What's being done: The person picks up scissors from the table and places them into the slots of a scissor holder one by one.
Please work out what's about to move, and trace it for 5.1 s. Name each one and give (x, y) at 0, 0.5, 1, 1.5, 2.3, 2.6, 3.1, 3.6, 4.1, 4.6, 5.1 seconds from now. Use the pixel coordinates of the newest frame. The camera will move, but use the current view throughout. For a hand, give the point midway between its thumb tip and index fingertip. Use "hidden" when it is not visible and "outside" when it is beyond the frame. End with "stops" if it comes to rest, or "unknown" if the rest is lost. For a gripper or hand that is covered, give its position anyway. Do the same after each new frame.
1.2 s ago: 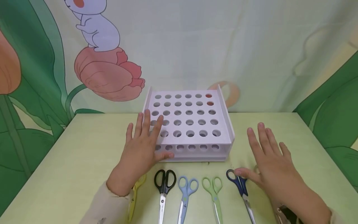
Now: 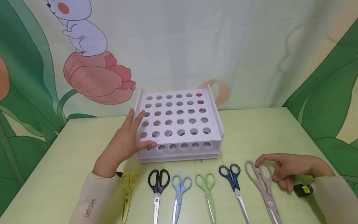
large dusty pink scissors: (267, 195) (266, 189) (263, 189) (257, 183) (252, 168) (251, 168) (254, 161) (259, 151) (257, 149) (244, 134) (235, 126)
right hand: (258, 168) (262, 166) (260, 167) (263, 165) (264, 155) (262, 154) (267, 145) (272, 137) (271, 129) (264, 118) (256, 105)

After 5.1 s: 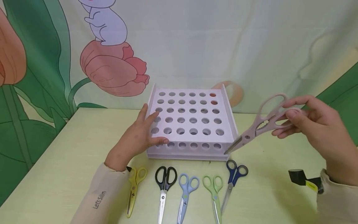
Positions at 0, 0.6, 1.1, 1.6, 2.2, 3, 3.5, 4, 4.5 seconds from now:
large dusty pink scissors: (255, 131) (249, 113) (236, 115) (223, 117) (222, 119) (226, 120) stops
right hand: (277, 111) (269, 102) (251, 105) (230, 105) (228, 107) (239, 119) (242, 148) (236, 167) (237, 171)

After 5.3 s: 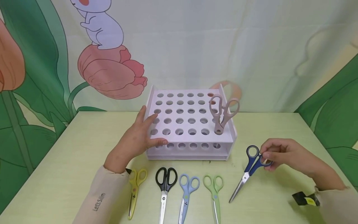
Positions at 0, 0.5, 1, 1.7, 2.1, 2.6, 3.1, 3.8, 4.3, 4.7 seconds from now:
navy blue scissors: (249, 170) (251, 152) (251, 157) (244, 139) (232, 124) (208, 109) (198, 117) (195, 124) (193, 128) (193, 128)
right hand: (257, 152) (259, 132) (255, 133) (254, 121) (243, 105) (221, 96) (205, 105) (200, 113) (199, 118) (199, 118)

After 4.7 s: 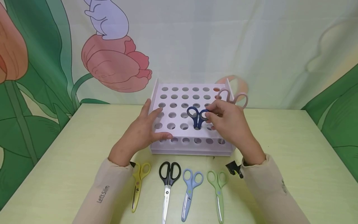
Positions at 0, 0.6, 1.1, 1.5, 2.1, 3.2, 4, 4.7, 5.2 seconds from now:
light green scissors: (218, 190) (218, 190) (218, 190) (218, 190) (218, 190) (219, 190) (222, 184) (220, 167) (215, 152)
right hand: (205, 113) (204, 111) (205, 111) (210, 123) (219, 154) (220, 175) (225, 171) (223, 149) (219, 135)

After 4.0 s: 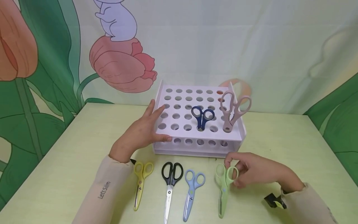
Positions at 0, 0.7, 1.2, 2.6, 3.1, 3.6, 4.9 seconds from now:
light green scissors: (225, 185) (224, 168) (218, 154) (188, 116) (178, 115) (175, 124) (174, 126)
right hand: (227, 173) (226, 151) (222, 136) (197, 101) (185, 107) (178, 116) (191, 139)

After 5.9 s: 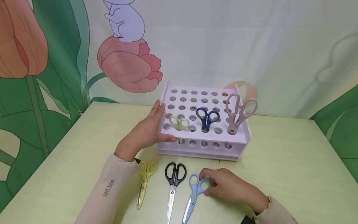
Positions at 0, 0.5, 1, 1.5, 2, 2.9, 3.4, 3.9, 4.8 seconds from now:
light blue scissors: (194, 194) (208, 178) (231, 163) (264, 131) (267, 105) (251, 99) (242, 104) (234, 114) (230, 119)
right hand: (200, 182) (214, 166) (233, 147) (269, 122) (276, 98) (260, 93) (250, 98) (238, 109) (239, 109)

